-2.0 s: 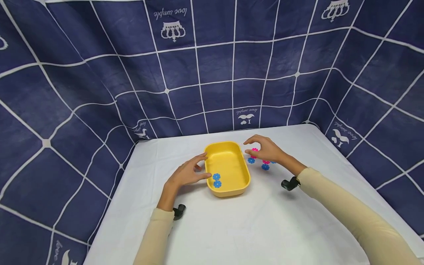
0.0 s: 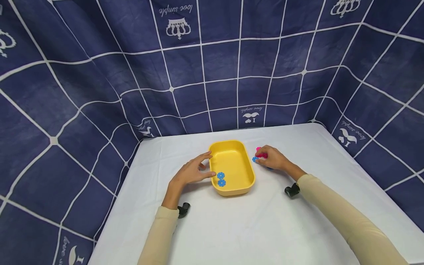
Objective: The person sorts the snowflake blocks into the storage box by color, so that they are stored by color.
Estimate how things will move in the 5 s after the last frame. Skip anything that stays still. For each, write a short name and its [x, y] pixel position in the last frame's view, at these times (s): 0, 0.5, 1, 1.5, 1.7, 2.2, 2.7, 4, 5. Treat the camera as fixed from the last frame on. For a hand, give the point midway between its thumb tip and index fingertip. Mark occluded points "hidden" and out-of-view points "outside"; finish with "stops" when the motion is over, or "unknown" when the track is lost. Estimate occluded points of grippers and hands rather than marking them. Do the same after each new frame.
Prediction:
blue snowflake block: [255, 159] [255, 159] [256, 160] [257, 162] [257, 162] [259, 161] [259, 154] [259, 146] [242, 152]
right hand: [255, 160] [255, 161] [255, 162] [256, 164] [256, 164] [258, 163] [258, 156] [259, 148] [240, 154]

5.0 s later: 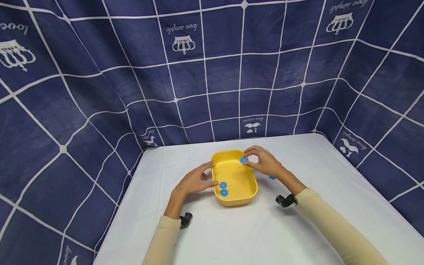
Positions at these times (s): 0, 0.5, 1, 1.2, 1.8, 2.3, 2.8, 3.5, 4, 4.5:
blue snowflake block: [244, 160] [231, 161] [223, 162] [222, 162] [219, 164] [220, 168] [219, 169] [219, 175] stops
right hand: [242, 162] [229, 163] [221, 164] [219, 164] [216, 166] [217, 169] [216, 170] [217, 177] stops

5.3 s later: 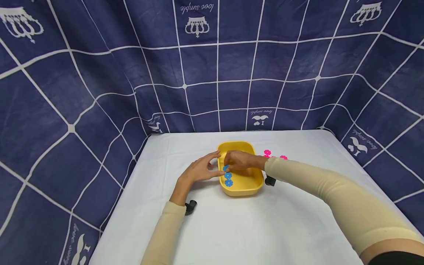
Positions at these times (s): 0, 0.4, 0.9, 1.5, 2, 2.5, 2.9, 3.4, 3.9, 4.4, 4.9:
right hand: [224, 170] [225, 170] [225, 169] [225, 162] [225, 154] [226, 153] [230, 154] [233, 154] [241, 152] [253, 150] [265, 151]

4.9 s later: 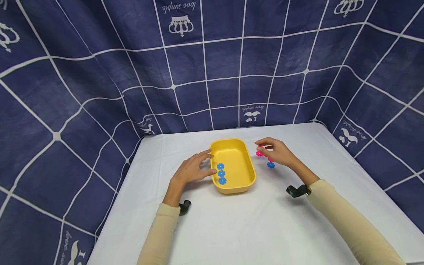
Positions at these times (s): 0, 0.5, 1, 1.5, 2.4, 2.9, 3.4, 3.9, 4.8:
blue snowflake block: [279, 159] [279, 159] [279, 159] [279, 159] [279, 159] [278, 158] [279, 157] [279, 156] [279, 145]
right hand: [255, 147] [267, 147] [272, 149] [275, 151] [280, 159] [280, 160] [280, 159] [280, 158] [280, 146]

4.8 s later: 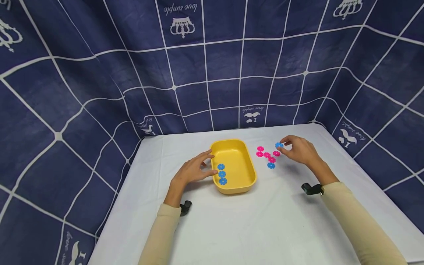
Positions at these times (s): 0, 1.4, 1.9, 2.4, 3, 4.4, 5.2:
blue snowflake block: [280, 145] [244, 147] [232, 145] [221, 143] [218, 148] [219, 160] [219, 160]
right hand: [280, 147] [243, 147] [230, 146] [219, 144] [217, 150] [217, 161] [214, 151]

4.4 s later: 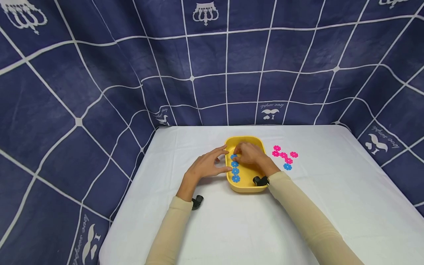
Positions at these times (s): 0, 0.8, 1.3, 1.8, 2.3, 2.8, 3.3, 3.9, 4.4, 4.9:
right hand: [232, 158] [230, 147] [231, 135] [243, 132] [248, 135] [259, 134] [283, 129] [288, 139] [285, 162] [287, 166]

